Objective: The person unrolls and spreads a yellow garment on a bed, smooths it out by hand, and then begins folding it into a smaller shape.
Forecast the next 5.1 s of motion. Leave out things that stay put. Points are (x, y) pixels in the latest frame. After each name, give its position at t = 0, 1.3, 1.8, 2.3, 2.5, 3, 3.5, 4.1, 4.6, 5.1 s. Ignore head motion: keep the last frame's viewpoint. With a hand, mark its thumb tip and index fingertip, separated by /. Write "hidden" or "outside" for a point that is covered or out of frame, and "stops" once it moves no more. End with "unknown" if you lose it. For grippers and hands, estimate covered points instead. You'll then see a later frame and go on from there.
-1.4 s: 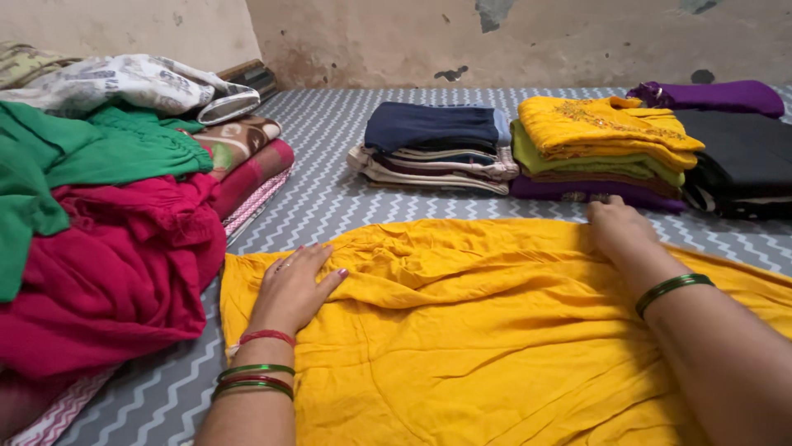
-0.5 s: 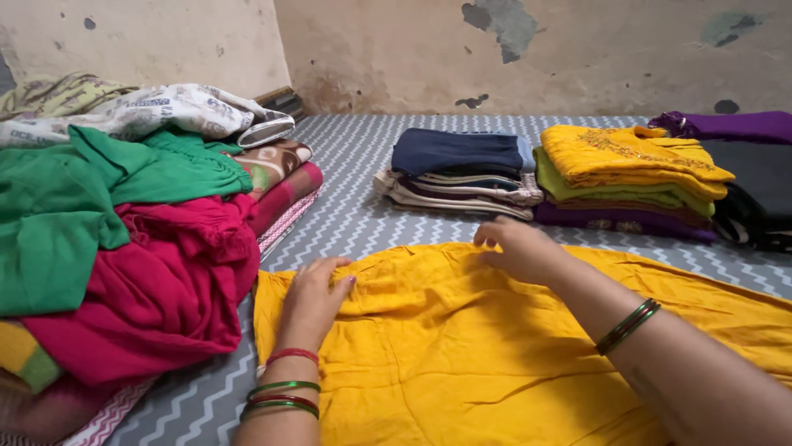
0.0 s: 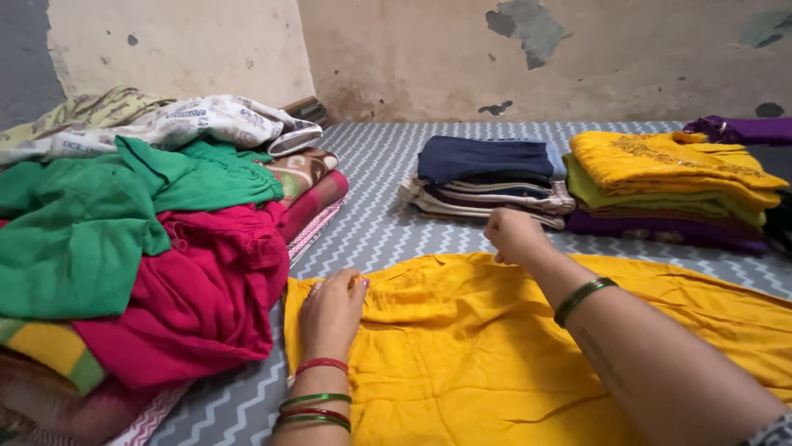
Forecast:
yellow salwar trousers: (563, 384) (574, 379) (591, 385) (558, 384) (576, 394) (609, 411) (621, 393) (627, 383) (641, 384) (642, 383)
left hand: (362, 281)/(355, 277) (378, 297)/(350, 271) (380, 300)/(343, 276) (370, 296)/(336, 277) (366, 293)/(338, 277) (358, 306)/(341, 300) (547, 242)/(550, 240) (527, 250)/(520, 242) (556, 257)/(555, 257) (557, 261)/(549, 254)
right hand: (489, 233)/(490, 238) (514, 268)/(516, 268) (527, 262)/(540, 259) (455, 269)/(446, 258) (467, 260)/(458, 236) (509, 331)/(505, 291) (698, 272)/(687, 266) (710, 273)/(710, 259) (708, 297)/(706, 290) (704, 288)/(689, 267)

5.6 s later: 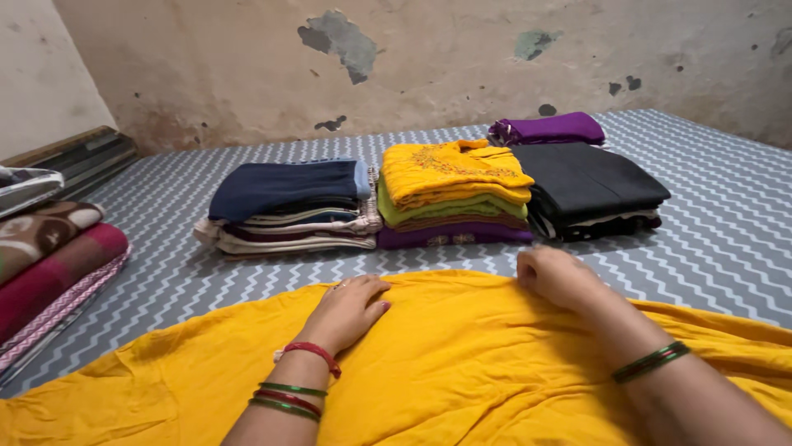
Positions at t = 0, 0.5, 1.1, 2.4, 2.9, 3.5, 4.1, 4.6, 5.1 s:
yellow salwar trousers: (452, 390) (451, 400) (442, 390) (445, 389) (442, 390) (446, 391) (459, 408) (491, 415) (502, 418)
left hand: (385, 304)/(385, 285) (322, 271)/(327, 263) (339, 270)/(328, 277) (328, 292)/(327, 283) (323, 278)/(319, 274) (350, 301)/(343, 276) (405, 305)/(390, 289) (554, 298)/(552, 299) (574, 313)/(564, 303)
right hand: (524, 279)/(524, 275) (493, 284)/(489, 282) (478, 277)/(485, 282) (488, 285)/(483, 262) (494, 278)/(496, 273) (459, 305)/(450, 276) (481, 250)/(482, 232) (659, 320)/(658, 314) (670, 323)/(660, 323)

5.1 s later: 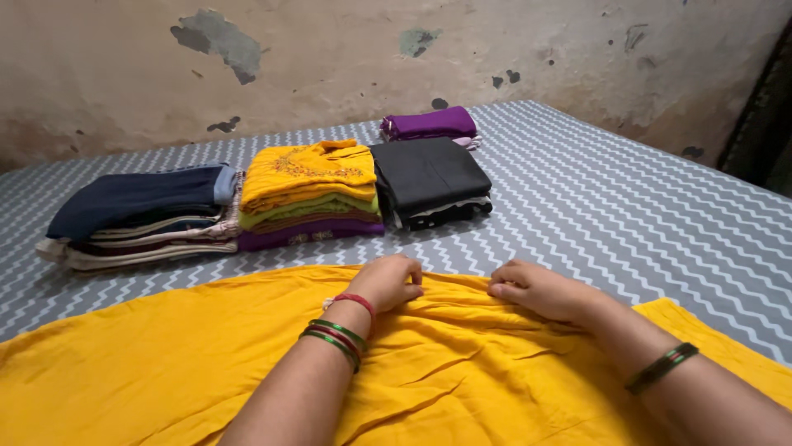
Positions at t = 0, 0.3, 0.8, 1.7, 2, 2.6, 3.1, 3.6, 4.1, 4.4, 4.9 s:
yellow salwar trousers: (359, 390) (370, 392) (378, 383) (397, 397) (354, 377) (358, 414) (368, 412) (339, 424) outside outside outside
left hand: (422, 290)/(417, 282) (428, 273)/(427, 270) (446, 279)/(442, 268) (496, 267)/(494, 267) (533, 330)/(512, 289) (715, 423)/(681, 360) (713, 430)/(675, 355) outside/(672, 425) outside outside outside
right hand: (497, 290)/(493, 290) (502, 288)/(496, 286) (496, 298)/(497, 286) (513, 288)/(520, 284) (544, 275)/(536, 268) (716, 348)/(752, 363) (692, 323)/(697, 298) (657, 340)/(648, 303) outside outside outside

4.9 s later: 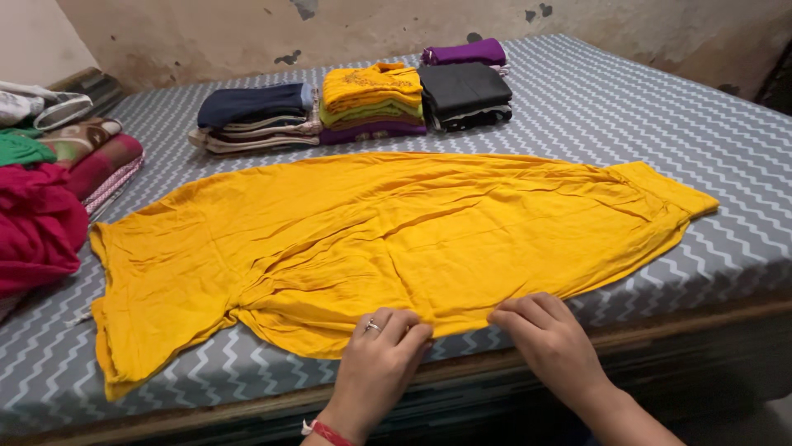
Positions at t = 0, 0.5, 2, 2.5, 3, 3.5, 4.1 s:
yellow salwar trousers: (387, 240) (387, 243) (378, 246) (380, 242) (371, 242) stops
left hand: (425, 344)/(424, 336) (412, 355)/(409, 333) (340, 339)/(342, 322) (325, 372)/(334, 354) (403, 309)/(415, 289) (456, 335)/(450, 270) (446, 341)/(444, 276)
right hand: (509, 330)/(497, 316) (486, 337)/(488, 316) (416, 356)/(405, 345) (422, 356)/(405, 342) (420, 369)/(402, 353) (443, 267)/(454, 221) (568, 258)/(585, 223)

